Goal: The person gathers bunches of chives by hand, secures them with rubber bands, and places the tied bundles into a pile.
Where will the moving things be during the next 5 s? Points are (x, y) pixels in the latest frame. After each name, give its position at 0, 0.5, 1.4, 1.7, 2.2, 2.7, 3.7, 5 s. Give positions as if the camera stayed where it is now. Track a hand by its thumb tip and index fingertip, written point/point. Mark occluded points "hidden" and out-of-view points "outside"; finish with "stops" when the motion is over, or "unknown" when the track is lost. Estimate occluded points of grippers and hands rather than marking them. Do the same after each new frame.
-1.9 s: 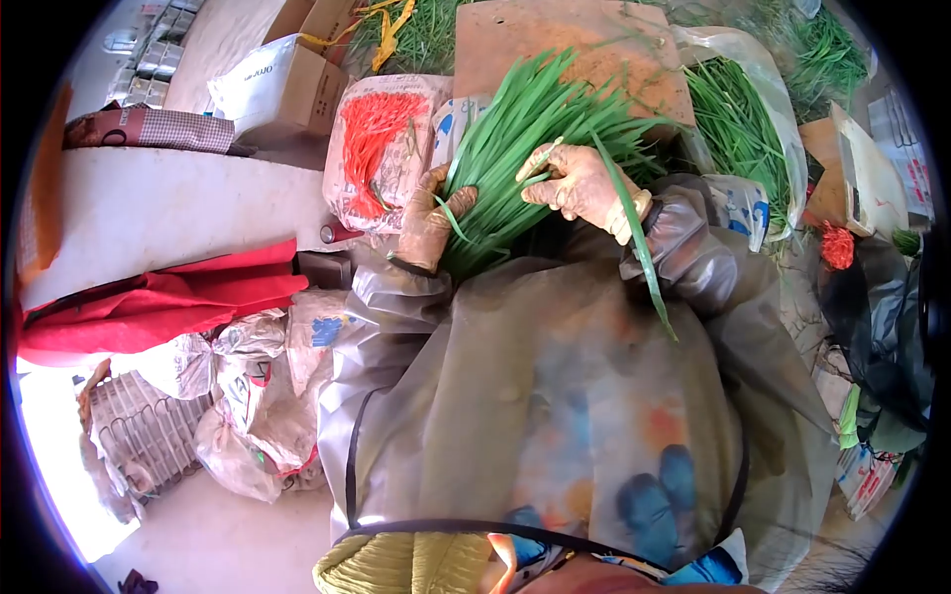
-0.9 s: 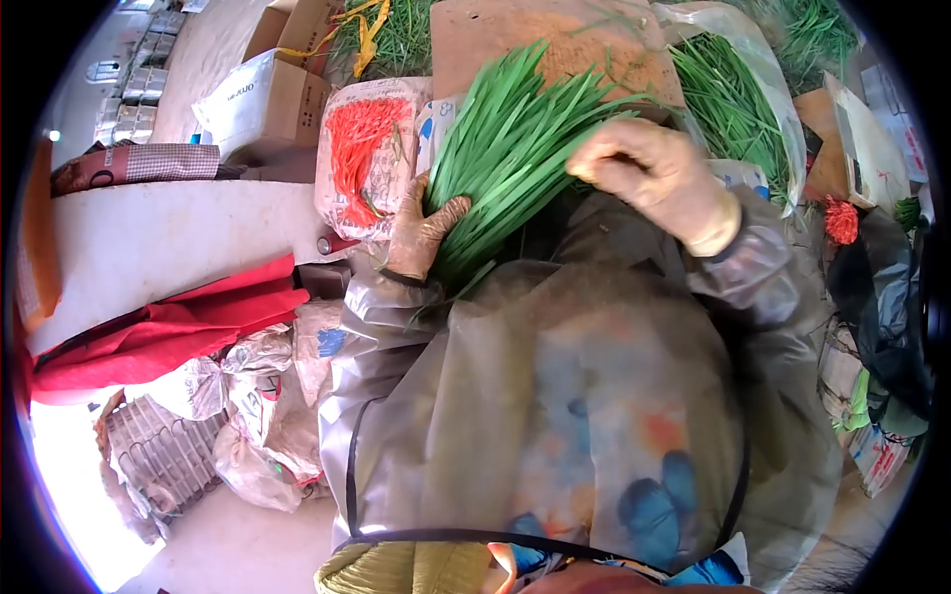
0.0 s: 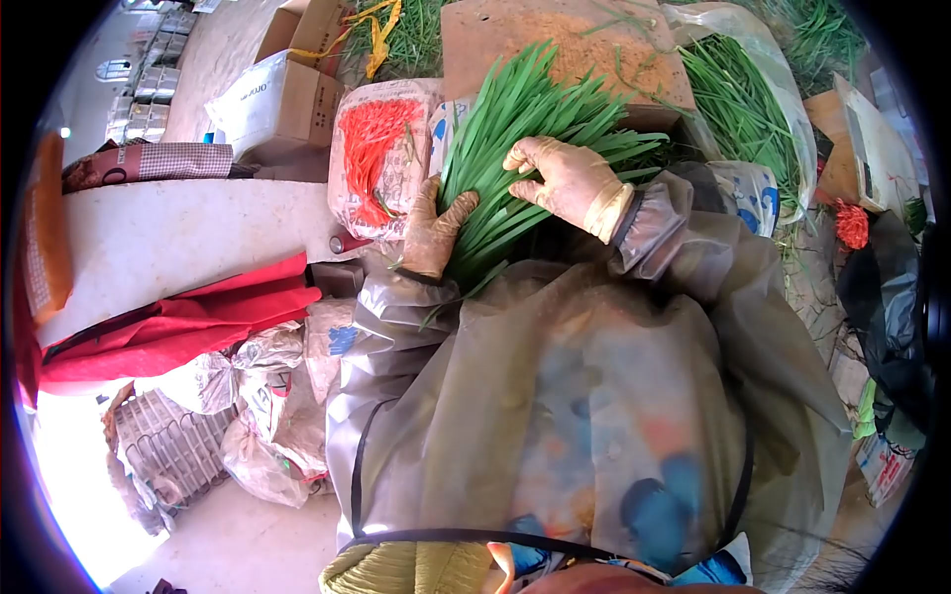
bunch of green chives: (508, 163) (517, 161) (495, 161) (484, 164) (481, 164) (480, 157) (490, 160) (482, 201)
left hand: (472, 196)/(456, 176) (480, 209)/(452, 182) (452, 189)/(444, 170) (452, 188)/(443, 170) (453, 190)/(444, 172) (457, 192)/(448, 171) (460, 186)/(452, 170) (474, 283)/(421, 198)
right hand: (518, 190)/(518, 166) (577, 291)/(555, 281) (523, 228)/(517, 206) (514, 186)/(525, 165) (483, 188)/(497, 164) (487, 191)/(490, 181) (539, 197)/(525, 185) (495, 178)/(480, 158)

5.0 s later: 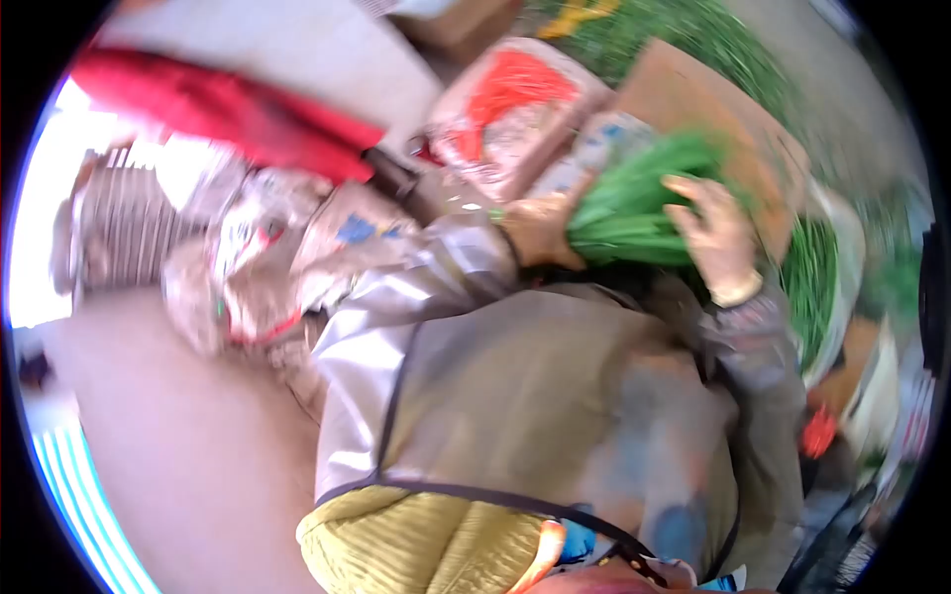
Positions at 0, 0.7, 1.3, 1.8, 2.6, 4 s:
bunch of green chives: (632, 211) (361, 338) (356, 333) (356, 333) hidden hidden
thin red band: hidden hidden hidden hidden (536, 72) (727, 135)
left hand: (577, 267)/(587, 169) (352, 366)/(344, 352) (450, 227)/(450, 220) (551, 132)/(550, 134) (546, 66)/(545, 66) (737, 133)/(735, 130)
right hand: (679, 207)/(681, 186) (735, 116)/(734, 117) (752, 189)/(753, 183) (707, 259)/(706, 254) (705, 218)/(704, 215) (809, 179)/(811, 176)

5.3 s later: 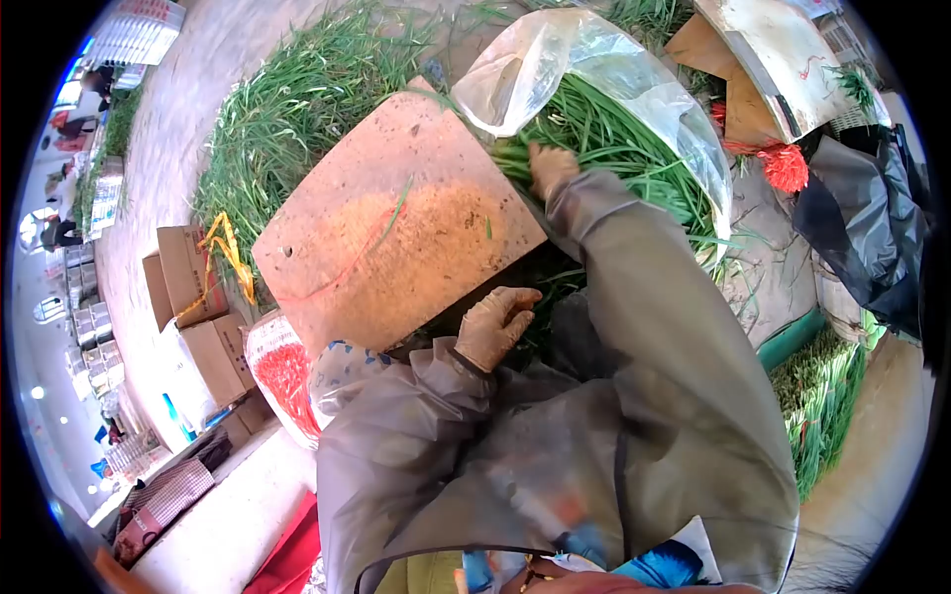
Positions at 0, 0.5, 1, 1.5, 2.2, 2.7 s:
bunch of green chives: (572, 163) (568, 166) (609, 192) (630, 176) (714, 360) (519, 356)
left hand: (530, 316)/(534, 295) (538, 277)/(538, 254) (609, 178)/(592, 147) (654, 206)/(625, 146) (580, 322)/(547, 189) (487, 346)/(531, 324)
right hand: (534, 188)/(535, 146) (564, 184)/(564, 132) (621, 220)/(617, 151) (599, 172)/(608, 125) (827, 241)/(790, 163) (533, 350)/(542, 292)

